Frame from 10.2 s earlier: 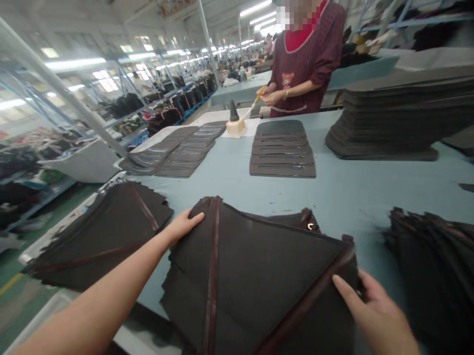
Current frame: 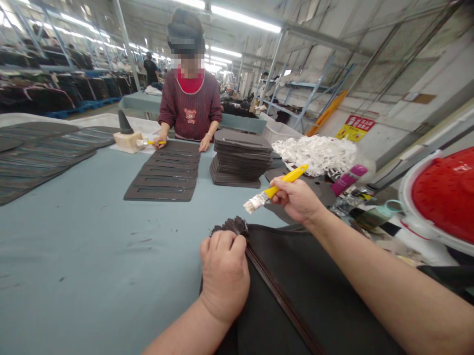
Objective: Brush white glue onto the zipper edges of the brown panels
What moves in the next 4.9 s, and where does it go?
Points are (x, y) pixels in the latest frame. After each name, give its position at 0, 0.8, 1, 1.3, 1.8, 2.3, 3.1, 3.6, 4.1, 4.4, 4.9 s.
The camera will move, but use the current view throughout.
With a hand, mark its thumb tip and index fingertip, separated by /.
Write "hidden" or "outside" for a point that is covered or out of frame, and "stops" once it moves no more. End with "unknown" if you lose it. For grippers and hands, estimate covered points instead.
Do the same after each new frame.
stack of dark brown zippered panels: (296, 296) (297, 295) (297, 295) (298, 294) (297, 290) (302, 292) (294, 286) (282, 279) (278, 276) (276, 273) (280, 276)
yellow-handled glue brush: (276, 189) (280, 204) (288, 188) (275, 191) (280, 204) (286, 201) (281, 202) (244, 201) (251, 196) (249, 195) (272, 200)
left hand: (240, 244)/(244, 244) (254, 260)/(259, 253) (252, 260)/(261, 255) (256, 270)/(270, 270) (256, 264)/(270, 253) (258, 267)/(270, 250) (252, 266)/(258, 245) (249, 262)/(229, 234) (249, 249)/(233, 235) (243, 251)/(237, 231) (239, 258)/(253, 246)
right hand: (273, 180)/(274, 185) (266, 205)/(272, 209) (270, 191)/(275, 193) (270, 186)/(273, 188) (273, 207)/(274, 207) (279, 199)/(281, 200) (277, 191)/(281, 197) (240, 194)/(245, 196) (246, 192)/(250, 194) (247, 190)/(250, 192) (278, 196)/(278, 199)

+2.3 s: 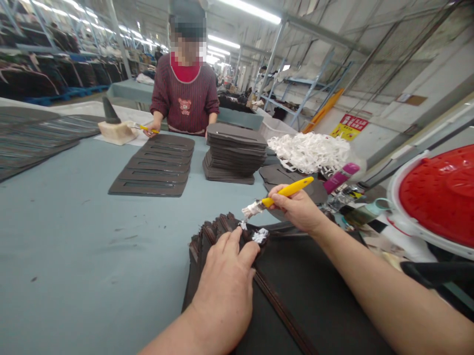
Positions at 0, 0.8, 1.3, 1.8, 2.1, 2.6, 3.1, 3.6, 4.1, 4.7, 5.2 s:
stack of dark brown zippered panels: (289, 294) (280, 287) (266, 280) (261, 276) (260, 273) (261, 277) (262, 278) (261, 275) (261, 276) (267, 283) (262, 285)
yellow-handled glue brush: (276, 198) (272, 200) (234, 198) (240, 193) (239, 191) (261, 198) (245, 199) (243, 201) (255, 190) (291, 201) (266, 185)
left hand: (244, 268)/(257, 251) (238, 267)/(244, 246) (235, 263)/(216, 232) (236, 249)/(220, 234) (229, 251)/(224, 229) (224, 259)/(240, 246) (225, 261)/(233, 242) (226, 260)/(233, 238) (227, 269)/(247, 246) (235, 286)/(257, 266) (221, 301)/(246, 287)
right hand: (270, 197)/(271, 197) (267, 188)/(271, 194) (229, 191)/(235, 193) (236, 189)/(240, 191) (237, 186)/(240, 188) (267, 194)/(268, 197) (243, 191)/(244, 193) (243, 193)/(245, 195) (258, 186)/(260, 187) (293, 199)/(300, 206) (265, 172)/(264, 185)

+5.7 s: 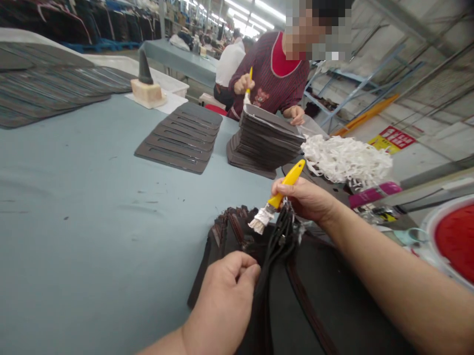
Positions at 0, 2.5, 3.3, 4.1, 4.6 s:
stack of dark brown zippered panels: (296, 291) (283, 318) (293, 336) (276, 302) (273, 293)
yellow-handled glue brush: (278, 197) (305, 224) (302, 243) (244, 202) (260, 183)
left hand: (258, 263)/(263, 275) (238, 260)/(240, 239) (267, 298)/(242, 258) (242, 294)/(242, 253) (242, 289)/(242, 250)
right hand: (277, 187)/(277, 192) (291, 233)/(288, 227) (281, 245)/(286, 238) (238, 193)/(244, 194) (253, 175)/(258, 180)

